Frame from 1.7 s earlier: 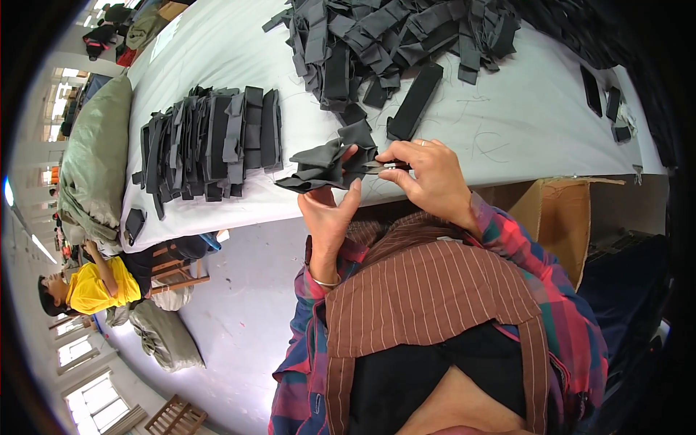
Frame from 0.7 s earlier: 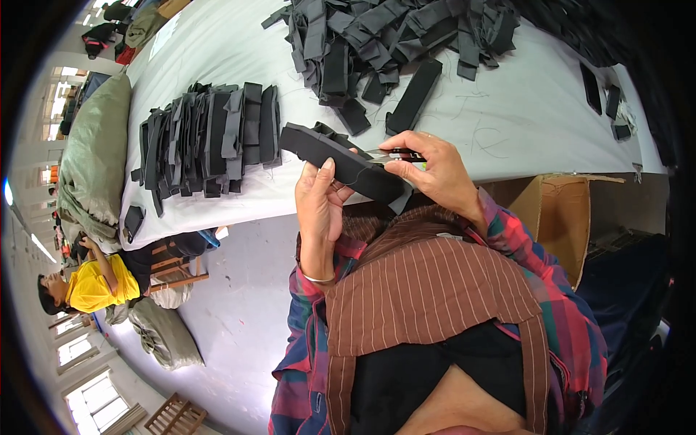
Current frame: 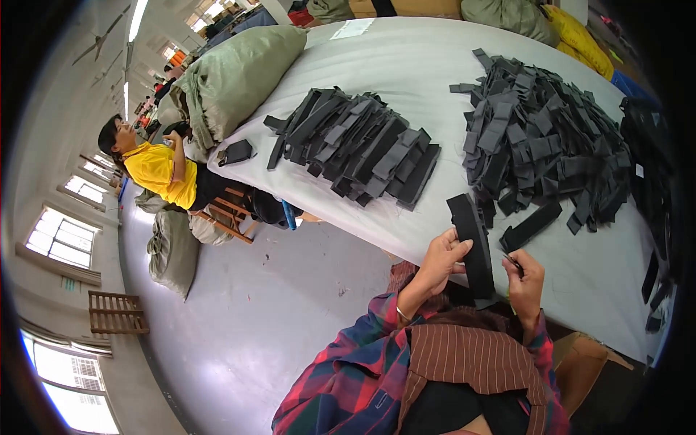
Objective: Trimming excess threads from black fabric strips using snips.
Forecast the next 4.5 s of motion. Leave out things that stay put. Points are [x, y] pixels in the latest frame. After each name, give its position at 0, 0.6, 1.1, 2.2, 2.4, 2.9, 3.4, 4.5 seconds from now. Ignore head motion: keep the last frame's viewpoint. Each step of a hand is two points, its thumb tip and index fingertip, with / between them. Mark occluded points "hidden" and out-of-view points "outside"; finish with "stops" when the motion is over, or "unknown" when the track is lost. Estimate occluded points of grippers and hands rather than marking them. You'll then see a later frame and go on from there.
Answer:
black fabric strip: [474, 246] [461, 246] [460, 241] [458, 230] [455, 232] [461, 246] [465, 266] [463, 237]
thread snips with green cord: [513, 262] [489, 291] [497, 285] [479, 241] [480, 242] [503, 253] [494, 239] [497, 243]
left hand: [471, 241]/[475, 233] [461, 231]/[459, 227] [455, 238]/[452, 233] [467, 256]/[457, 229] [469, 254]/[461, 226] [464, 243]/[454, 222] [472, 259]/[469, 224] [447, 255]/[471, 239]
right hand: [507, 262]/[510, 265] [478, 303]/[480, 286] [483, 292]/[486, 278] [485, 251]/[486, 247] [487, 252]/[488, 248] [498, 257]/[499, 243] [494, 244]/[498, 235] [498, 256]/[483, 242]

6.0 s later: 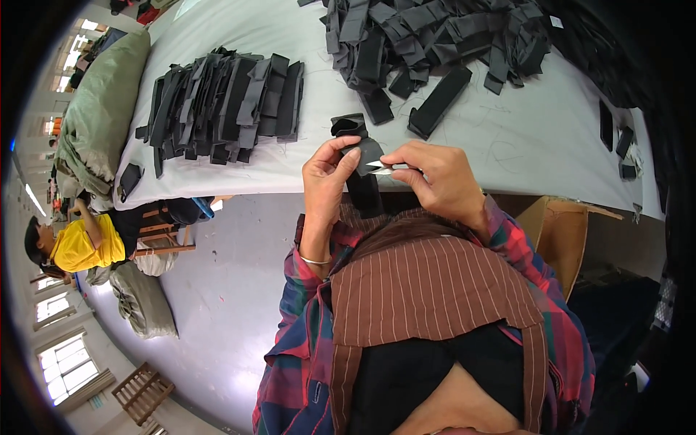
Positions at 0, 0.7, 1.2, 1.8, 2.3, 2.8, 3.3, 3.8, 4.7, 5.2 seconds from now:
black fabric strip: [362, 156] [370, 160] [365, 156] [369, 168] [380, 204] [387, 203] [398, 150] [385, 162] stops
thread snips with green cord: [391, 167] [387, 175] [400, 151] [385, 155] [388, 169] [394, 158] [414, 90] [440, 135] [420, 157] [419, 157]
left hand: [356, 152]/[356, 140] [365, 160]/[365, 145] [356, 168]/[359, 136] [363, 177]/[366, 148] [370, 200]/[373, 197] [379, 206]/[375, 188] [397, 168]/[394, 131] [381, 161]/[369, 133] [381, 161]/[371, 134] [383, 162]/[374, 136]
right hand: [402, 171]/[391, 159] [397, 181]/[392, 171] [405, 155]/[401, 144] [380, 162]/[386, 153] [375, 181]/[378, 162] [383, 170]/[380, 165] [398, 98]/[393, 95] [437, 140]/[429, 124] [423, 161]/[421, 152] [423, 162]/[422, 153]

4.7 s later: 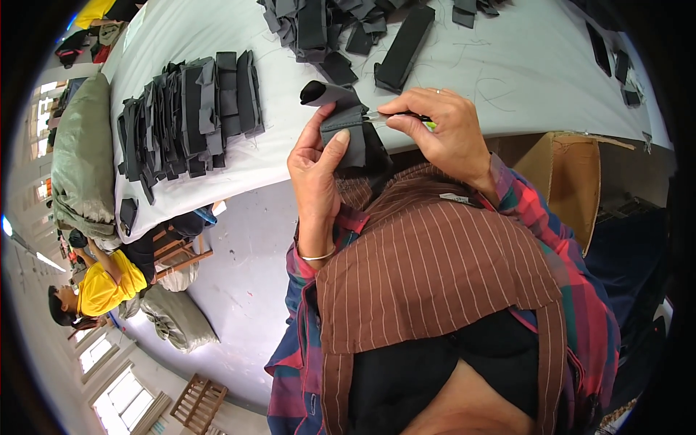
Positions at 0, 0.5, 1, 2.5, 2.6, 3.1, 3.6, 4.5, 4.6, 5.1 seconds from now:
black fabric strip: [350, 128] [353, 129] [352, 131] [348, 125] [347, 126] [348, 131] [348, 133] [354, 128] [355, 133] [345, 144]
thread snips with green cord: [389, 116] [389, 117] [385, 120] [376, 127] [372, 130] [367, 135] [366, 136] [384, 75] [380, 77] [375, 145]
left hand: [347, 133]/[331, 104] [350, 133]/[335, 106] [349, 134]/[334, 107] [357, 143]/[324, 104] [356, 146]/[323, 104] [360, 150]/[335, 115] [359, 153]/[339, 123] [356, 163]/[336, 114] [359, 160]/[342, 115] [324, 126]/[338, 127]
right hand: [393, 121]/[389, 112] [395, 122]/[390, 112] [392, 124]/[388, 115] [373, 135]/[372, 124] [373, 136]/[374, 124] [373, 138]/[377, 128] [371, 139]/[377, 130] [361, 88]/[358, 90] [358, 91]/[356, 94] [370, 143]/[361, 135]

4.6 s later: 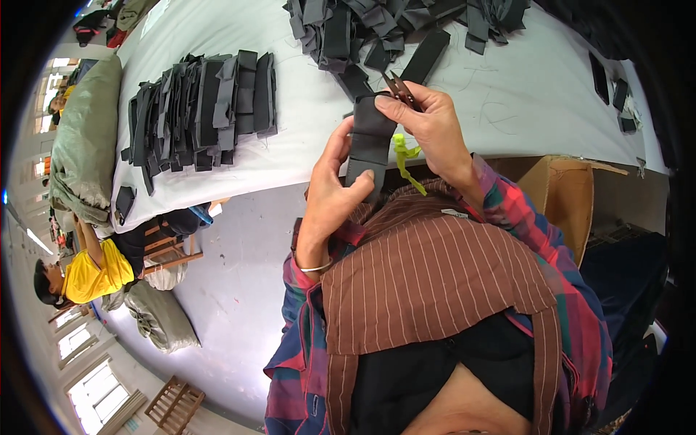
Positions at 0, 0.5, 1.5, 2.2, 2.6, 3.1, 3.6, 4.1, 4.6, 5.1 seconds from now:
black fabric strip: [371, 141] [360, 151] [364, 154] [370, 163] [369, 161] [369, 164] [344, 129] [332, 113] [333, 120] [338, 119]
thread snips with green cord: [401, 91] [389, 155] [383, 126] [377, 132] [380, 130] [379, 133] [393, 129] [396, 125] [386, 141] [369, 149]
left hand: [372, 168]/[359, 124] [341, 132]/[354, 135] [344, 141]/[351, 145] [356, 148]/[361, 155] [353, 146]/[358, 153] [355, 149]/[359, 159] [352, 154]/[338, 146] [342, 141]/[327, 136] [344, 148]/[327, 142] [354, 149]/[339, 144]
right hand: [380, 101]/[377, 104] [384, 153]/[376, 144] [395, 132]/[388, 118] [388, 134]/[379, 122] [393, 133]/[386, 121] [387, 136]/[382, 132] [389, 138]/[379, 123] [399, 135]/[388, 121] [390, 148]/[382, 134] [378, 154]/[375, 143]

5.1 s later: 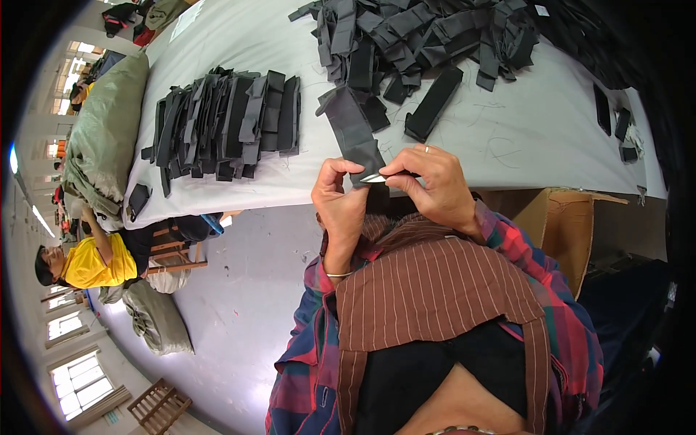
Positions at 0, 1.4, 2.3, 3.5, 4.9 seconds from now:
black fabric strip: [358, 147] [359, 155] [361, 145] [377, 144] [387, 164]
thread snips with green cord: [384, 176] [394, 156] [389, 154] [402, 142] [432, 168]
left hand: [370, 175]/[358, 170] [363, 176]/[357, 164] [369, 176]/[366, 158] [394, 190]/[391, 168] [388, 160]/[378, 147]
right hand: [392, 181]/[390, 171] [393, 164]/[392, 151] [390, 161]/[391, 153] [386, 165]/[391, 129] [431, 173]/[427, 161]

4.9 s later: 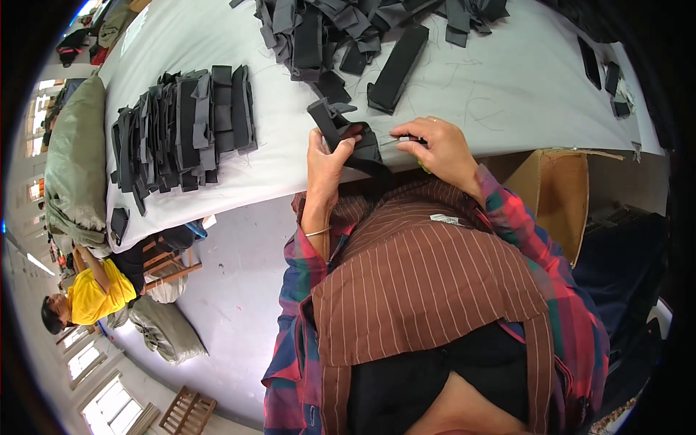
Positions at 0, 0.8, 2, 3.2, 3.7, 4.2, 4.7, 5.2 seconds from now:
black fabric strip: [353, 141] [357, 141] [354, 140] [358, 145] [339, 136] [332, 142] [351, 146] [356, 144]
thread snips with green cord: [405, 139] [384, 143] [371, 140] [382, 135] [359, 131] [361, 115] [397, 123] [393, 143]
left hand: [353, 137]/[341, 124] [352, 137]/[341, 124] [349, 137]/[339, 124] [352, 144]/[340, 125] [341, 137]/[331, 123] [328, 131]/[319, 121] [350, 145]/[340, 132] [351, 144]/[340, 128]
right hand: [404, 145]/[398, 131] [393, 144]/[389, 137] [372, 144]/[379, 141] [379, 155]/[381, 122] [359, 137]/[367, 132] [353, 122]/[357, 121] [383, 123]/[381, 119] [396, 147]/[396, 140]

